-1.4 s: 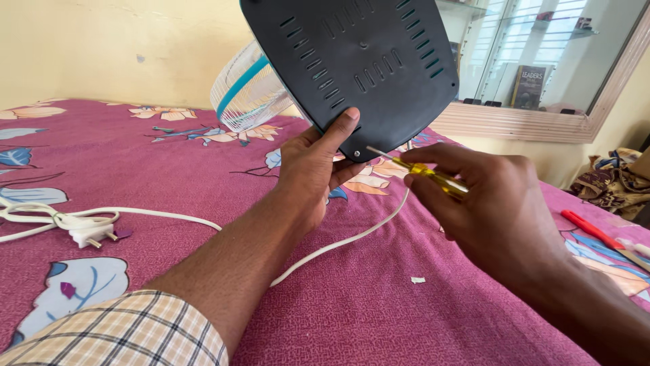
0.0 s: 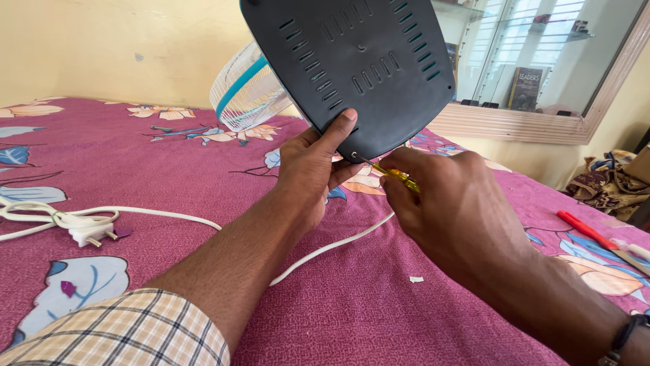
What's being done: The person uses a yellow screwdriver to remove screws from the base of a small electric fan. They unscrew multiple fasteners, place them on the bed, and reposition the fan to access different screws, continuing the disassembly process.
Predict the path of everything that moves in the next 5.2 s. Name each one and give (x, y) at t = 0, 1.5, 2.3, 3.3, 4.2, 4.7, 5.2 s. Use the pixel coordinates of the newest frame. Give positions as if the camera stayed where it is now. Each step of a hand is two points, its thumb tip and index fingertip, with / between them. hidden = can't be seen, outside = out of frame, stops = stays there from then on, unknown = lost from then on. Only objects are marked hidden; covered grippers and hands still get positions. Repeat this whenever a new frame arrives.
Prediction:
yellow screwdriver: (398, 176) (415, 176) (404, 170) (391, 186) (404, 173) (388, 182) (400, 185)
right hand: (393, 182)/(382, 165) (410, 189)/(407, 175) (406, 181)/(402, 167) (403, 177)/(390, 178) (394, 175)/(396, 163) (408, 186)/(382, 176) (411, 185)/(397, 185)

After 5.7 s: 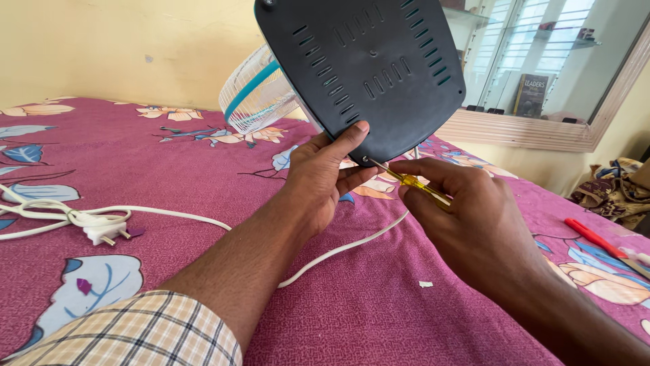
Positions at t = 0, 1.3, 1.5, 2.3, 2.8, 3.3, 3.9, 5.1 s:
yellow screwdriver: (410, 181) (397, 186) (412, 182) (413, 180) (397, 178) (403, 197) (413, 180) (416, 191)
right hand: (395, 184)/(388, 159) (413, 195)/(390, 177) (422, 171)/(423, 181) (399, 185)/(402, 167) (406, 167)/(397, 193) (418, 193)/(397, 199) (401, 187)/(402, 166) (424, 180)/(396, 192)

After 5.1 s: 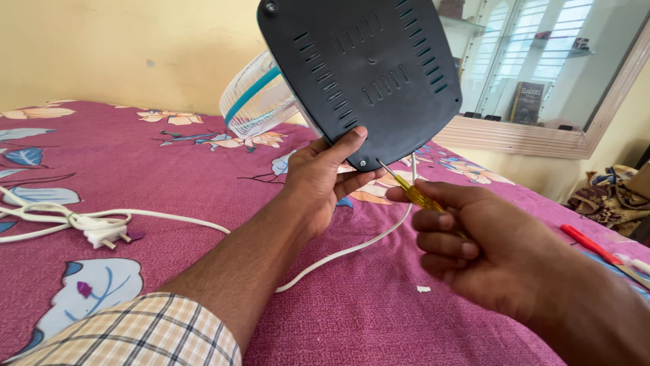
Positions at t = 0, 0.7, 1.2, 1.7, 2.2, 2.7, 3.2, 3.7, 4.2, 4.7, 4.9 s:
small electric fan with black base: (357, 67) (355, 66) (354, 69) (354, 79) (353, 114) (352, 119) (335, 119) stops
yellow screwdriver: (413, 194) (404, 183) (391, 193) (418, 204) (448, 225) (454, 236) (451, 234) (458, 232) (443, 236) (466, 255) (466, 255)
small silver screw: (363, 163) (362, 162) (360, 165) (356, 224) stops
left hand: (360, 131)/(364, 139) (360, 132)/(361, 141) (360, 133)/(361, 142) (360, 144)/(356, 152) (360, 192)/(358, 175) (350, 204)/(345, 192) (304, 224)/(284, 228) (319, 222)/(285, 247) (407, 189)/(396, 196) (500, 152)/(474, 164) (489, 142)/(482, 158)
right hand: (421, 183)/(393, 195) (398, 188)/(402, 177) (400, 182)/(381, 193) (432, 197)/(405, 207) (438, 231)/(428, 231) (435, 240)/(433, 234) (438, 241)/(437, 235) (447, 239)/(451, 229) (428, 239)/(441, 233) (501, 205)/(499, 197) (492, 220)/(485, 213)

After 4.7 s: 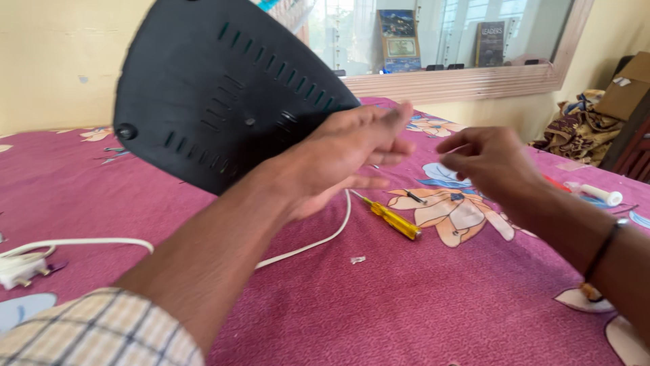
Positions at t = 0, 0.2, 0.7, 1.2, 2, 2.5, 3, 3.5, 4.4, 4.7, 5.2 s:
small electric fan with black base: (236, 100) (236, 100) (236, 100) (236, 100) (236, 100) (236, 100) (205, 68) (194, 74) (192, 79) stops
small silver screw: hidden hidden hidden (403, 173) (402, 150) (422, 140) (388, 158) (360, 122) (347, 114) (346, 114) hidden
left hand: (407, 109)/(401, 125) (409, 99)/(415, 117) (402, 195)/(391, 184) (392, 182)/(386, 178) (397, 140)/(399, 151) (393, 129)/(386, 119) (332, 107)/(336, 57) (335, 127)/(323, 81) stops
right hand: (441, 161)/(440, 153) (435, 177)/(430, 172) (424, 191)/(432, 195) (413, 175)/(420, 172) (415, 154)/(403, 158) (430, 145)/(422, 151) (398, 159)/(395, 160) (372, 130)/(369, 128) (353, 118)/(352, 118) (351, 109)/(356, 116) (348, 110)/(357, 139)

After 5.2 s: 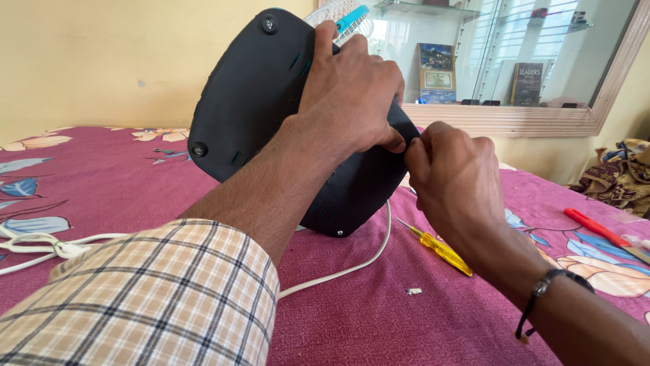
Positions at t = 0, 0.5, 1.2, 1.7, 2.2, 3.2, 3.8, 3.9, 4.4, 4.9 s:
yellow screwdriver: (440, 249) (440, 249) (440, 249) (455, 200) (459, 167) (467, 181) (466, 179) (466, 180) (467, 183) (441, 164)
left hand: (400, 154)/(386, 106) (397, 153)/(387, 107) (403, 152)/(391, 107) (403, 149)/(388, 102) (399, 150)/(379, 81) (403, 152)/(376, 93) (404, 155)/(376, 101) stops
right hand: (415, 140)/(419, 168) (420, 134)/(409, 144) (451, 211)/(454, 226) (455, 205)/(460, 214) (454, 171)/(456, 177) (462, 188)/(464, 177) (461, 183)/(461, 171) (463, 187)/(462, 175) (453, 182)/(459, 173) (447, 169)/(441, 167)

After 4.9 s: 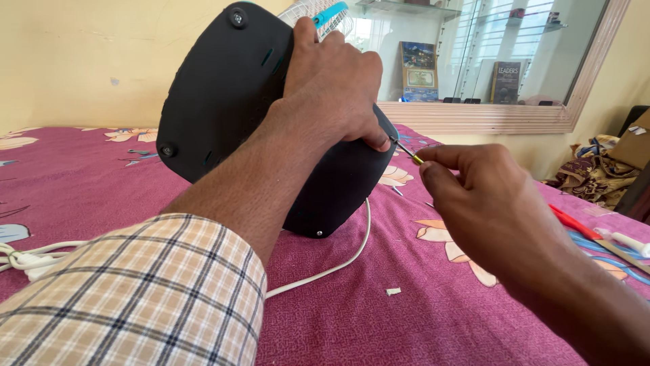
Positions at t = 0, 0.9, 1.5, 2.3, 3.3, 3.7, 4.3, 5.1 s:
yellow screwdriver: (420, 162) (442, 171) (434, 174) (418, 168) (452, 170) (447, 170) (424, 165) (442, 171)
left hand: (384, 154)/(354, 97) (383, 154)/(353, 105) (385, 155)/(355, 104) (383, 155)/(352, 106) (375, 140)/(357, 105) (377, 141)/(360, 103) (379, 142)/(357, 103) (380, 145)/(361, 106)
right hand: (428, 167)/(422, 165) (439, 179)/(437, 165) (425, 175)/(424, 163) (441, 169)/(412, 158) (434, 175)/(429, 143) (430, 177)/(430, 152) (425, 174)/(424, 159) (429, 167)/(426, 165)

